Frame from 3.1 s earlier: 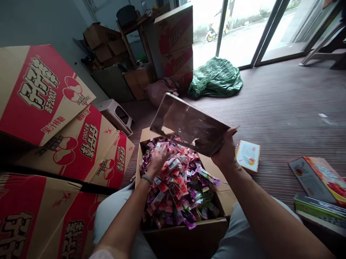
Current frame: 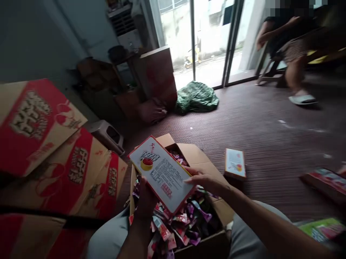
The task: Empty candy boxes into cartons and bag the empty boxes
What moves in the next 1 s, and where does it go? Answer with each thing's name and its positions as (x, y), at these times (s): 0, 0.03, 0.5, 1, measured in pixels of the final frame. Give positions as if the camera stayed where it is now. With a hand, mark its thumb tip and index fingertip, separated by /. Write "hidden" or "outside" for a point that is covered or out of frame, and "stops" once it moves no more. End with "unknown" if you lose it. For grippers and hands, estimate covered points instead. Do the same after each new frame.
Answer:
red and white candy box: (162, 174) (157, 176) (167, 185) (164, 194)
left hand: (144, 175)/(154, 166) (142, 176)/(152, 168) (147, 182)/(155, 177) (162, 185)/(150, 177)
right hand: (188, 181)/(176, 172) (184, 182)/(173, 174) (170, 183)/(170, 175) (170, 182)/(169, 185)

